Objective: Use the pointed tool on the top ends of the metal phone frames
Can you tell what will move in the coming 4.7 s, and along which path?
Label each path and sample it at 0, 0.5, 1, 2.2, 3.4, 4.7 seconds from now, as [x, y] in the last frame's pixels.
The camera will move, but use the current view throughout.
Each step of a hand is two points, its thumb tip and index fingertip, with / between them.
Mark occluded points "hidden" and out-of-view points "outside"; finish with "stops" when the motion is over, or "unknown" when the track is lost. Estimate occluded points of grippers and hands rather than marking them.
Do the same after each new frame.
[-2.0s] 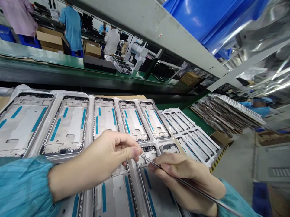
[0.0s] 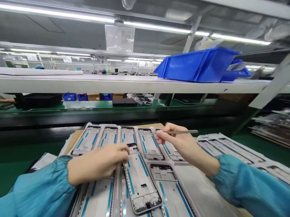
thin pointed metal tool: [174, 132] [146, 140] [148, 144] [148, 147] [147, 145] [147, 153]
metal phone frame with blue strips: [140, 179] [136, 171] [134, 168] [137, 165] [139, 174] [137, 171]
left hand: [123, 157]/[130, 161] [127, 159]/[131, 148] [127, 157]/[132, 144] [123, 159]/[139, 143] [120, 158]/[134, 152] [122, 159]/[134, 141]
right hand: [155, 133]/[162, 138] [133, 146]/[142, 146] [134, 148]/[140, 150] [136, 147]/[140, 153] [136, 145]/[141, 149] [137, 146]/[134, 149]

